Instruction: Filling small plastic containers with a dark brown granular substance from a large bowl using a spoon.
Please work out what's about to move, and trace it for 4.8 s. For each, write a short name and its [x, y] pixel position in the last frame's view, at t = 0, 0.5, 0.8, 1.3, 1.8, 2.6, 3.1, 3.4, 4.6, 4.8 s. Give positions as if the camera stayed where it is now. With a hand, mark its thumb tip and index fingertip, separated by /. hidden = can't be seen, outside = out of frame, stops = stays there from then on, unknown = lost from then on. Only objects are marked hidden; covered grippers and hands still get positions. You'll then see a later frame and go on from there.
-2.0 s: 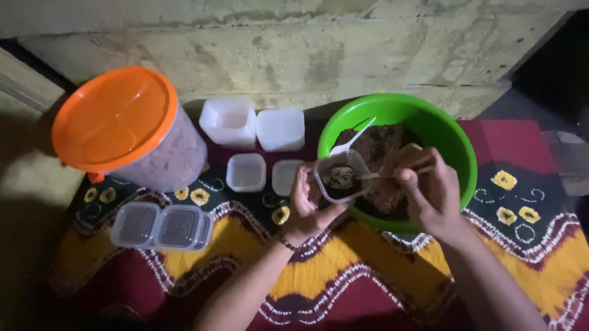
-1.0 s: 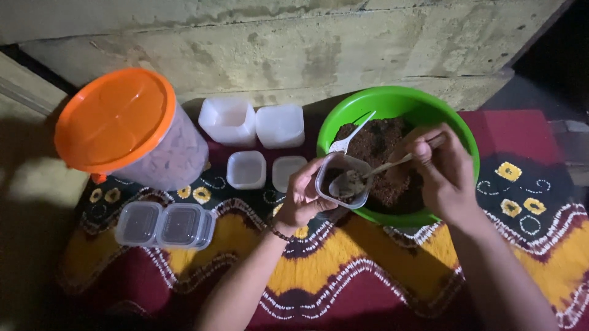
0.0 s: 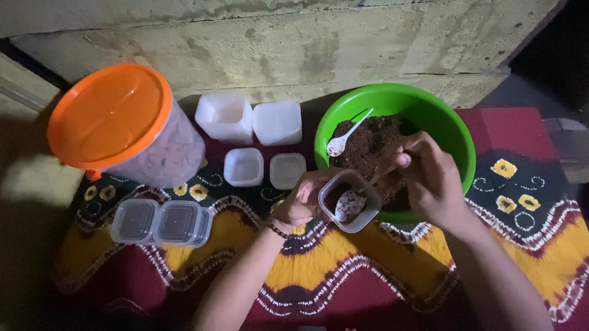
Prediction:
small clear square plastic container: [350, 200] [342, 181] [341, 173] [333, 163] [331, 164] [333, 168] [336, 169] [338, 170] [338, 175] [338, 180]
metal spoon: [373, 183] [374, 171] [376, 165] [362, 166] [364, 169] [364, 176] [368, 176] [369, 174] [373, 170] [374, 172]
left hand: [329, 220]/[353, 179] [335, 209]/[331, 160] [342, 201]/[327, 158] [339, 189]/[309, 154] [345, 182]/[311, 149] [354, 178]/[311, 151] [353, 183]/[314, 155] [356, 189]/[320, 157] [335, 196]/[325, 148] [330, 194]/[339, 152]
right hand: [390, 156]/[387, 163] [404, 149]/[398, 151] [412, 149]/[403, 151] [391, 155]/[383, 162] [394, 173]/[386, 176] [369, 184]/[371, 180] [396, 177]/[390, 183] [391, 171]/[384, 179] [413, 159]/[399, 167] [419, 149]/[403, 160]

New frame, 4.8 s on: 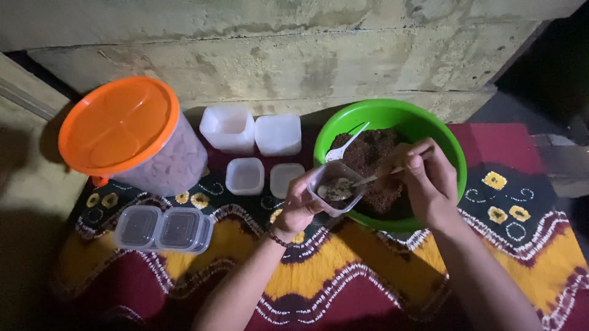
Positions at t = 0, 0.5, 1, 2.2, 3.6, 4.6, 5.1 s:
small clear square plastic container: [337, 188] [334, 192] [340, 200] [340, 193] [334, 172] stops
left hand: [329, 201]/[337, 162] [321, 204]/[335, 174] [321, 218]/[350, 183] [330, 220]/[342, 169] [340, 197]/[318, 159] [338, 201]/[320, 161] [336, 199]/[321, 159]
right hand: [411, 158]/[397, 169] [418, 150]/[401, 159] [397, 160]/[384, 169] [404, 165]/[389, 170] [392, 175]/[389, 182] [388, 180]/[385, 190] [392, 175]/[386, 183]

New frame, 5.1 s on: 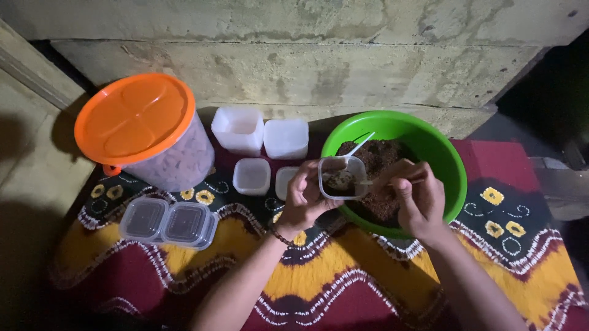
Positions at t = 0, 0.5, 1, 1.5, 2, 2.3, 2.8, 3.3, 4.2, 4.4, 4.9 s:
small clear square plastic container: [342, 178] [345, 183] [345, 190] [346, 193] [348, 199] [352, 206] [350, 197] [340, 173] stops
metal spoon: [370, 182] [372, 182] [379, 186] [379, 185] [379, 186] [375, 193] [380, 184] [377, 181] [374, 187] stops
left hand: [343, 200]/[331, 161] [340, 205]/[332, 165] [334, 214]/[333, 170] [339, 212]/[345, 168] [335, 219]/[350, 176] [338, 224]/[352, 182] [340, 217]/[350, 172] [345, 198]/[326, 155] [349, 195]/[319, 161] [347, 195]/[319, 162] [353, 200]/[327, 161]
right hand: [401, 179]/[394, 187] [413, 171]/[401, 179] [419, 170]/[406, 179] [430, 162]/[414, 170] [422, 158]/[403, 164] [404, 165]/[391, 168] [414, 167]/[401, 171] [401, 181]/[400, 184] [385, 200]/[384, 195] [378, 200]/[378, 198] [395, 192]/[387, 197]

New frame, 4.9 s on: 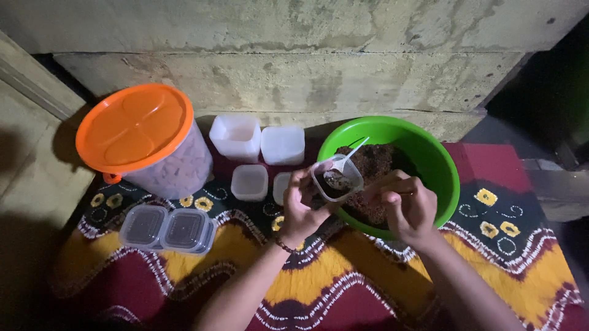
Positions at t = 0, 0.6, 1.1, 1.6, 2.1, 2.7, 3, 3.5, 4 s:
left hand: [348, 202]/[321, 166] [346, 201]/[321, 164] [346, 201]/[322, 164] [340, 201]/[320, 168] [336, 205]/[321, 167] [332, 205]/[322, 166] [331, 204]/[323, 167] [327, 204]/[321, 166] [331, 207]/[321, 168]
right hand: [386, 193]/[379, 198] [375, 200]/[377, 195] [370, 186]/[372, 185] [386, 176]/[383, 179] [386, 175]/[384, 178] [391, 169]/[386, 170] [394, 168]/[387, 170] [379, 174]/[376, 174] [387, 171]/[380, 171]

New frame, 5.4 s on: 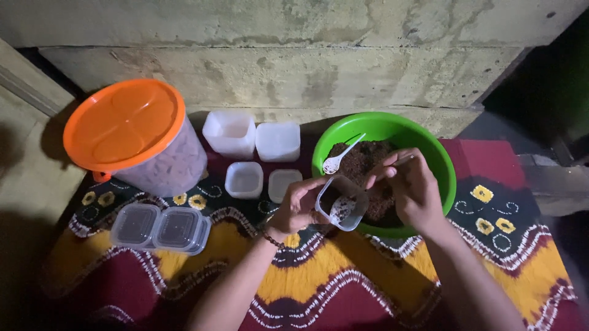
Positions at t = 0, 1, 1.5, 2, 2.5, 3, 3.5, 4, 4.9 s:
small clear square plastic container: [341, 202] [342, 205] [343, 203] [335, 193] [331, 187] [320, 178] [329, 183] [337, 191] [330, 182]
metal spoon: [366, 188] [364, 189] [366, 186] [370, 176] [374, 170] [389, 173] [376, 187] [370, 199] [358, 188]
left hand: [331, 223]/[337, 178] [327, 224]/[336, 184] [329, 223]/[339, 180] [327, 214]/[327, 169] [322, 207]/[322, 168] [318, 197]/[313, 158] [334, 204]/[314, 165] [339, 213]/[318, 173] [332, 202]/[309, 170]
right hand: [387, 169]/[382, 166] [384, 168]/[379, 163] [387, 167]/[382, 162] [403, 151]/[398, 146] [410, 148]/[410, 146] [425, 156]/[425, 155] [426, 180]/[417, 179] [413, 191]/[400, 190] [379, 176]/[370, 177]

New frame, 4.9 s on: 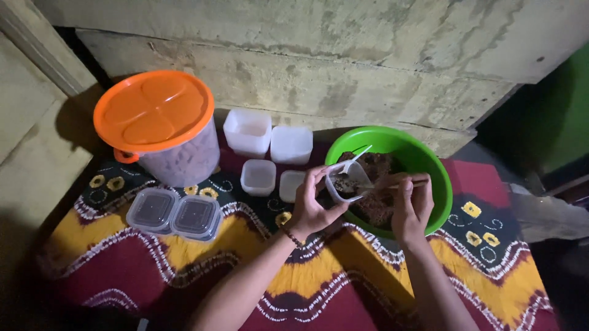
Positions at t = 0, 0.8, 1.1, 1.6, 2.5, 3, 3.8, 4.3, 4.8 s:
small clear square plastic container: [348, 182] [355, 189] [358, 190] [358, 190] [354, 196] [354, 197] [354, 201] [352, 202] [353, 206]
metal spoon: [377, 188] [383, 200] [386, 200] [388, 200] [382, 204] [383, 206] [378, 209] [380, 209] [384, 211]
left hand: [348, 201]/[329, 169] [347, 207]/[335, 175] [352, 210]/[341, 176] [359, 211]/[346, 175] [346, 211]/[351, 171] [346, 212]/[352, 171] [346, 214]/[357, 178] [340, 211]/[353, 178] [336, 212]/[355, 185]
right hand: [399, 178]/[389, 179] [411, 207]/[404, 207] [421, 208]/[412, 209] [427, 207]/[419, 207] [418, 210]/[413, 212] [422, 211]/[411, 212] [412, 211]/[404, 214] [420, 209]/[410, 206] [428, 207]/[417, 205]

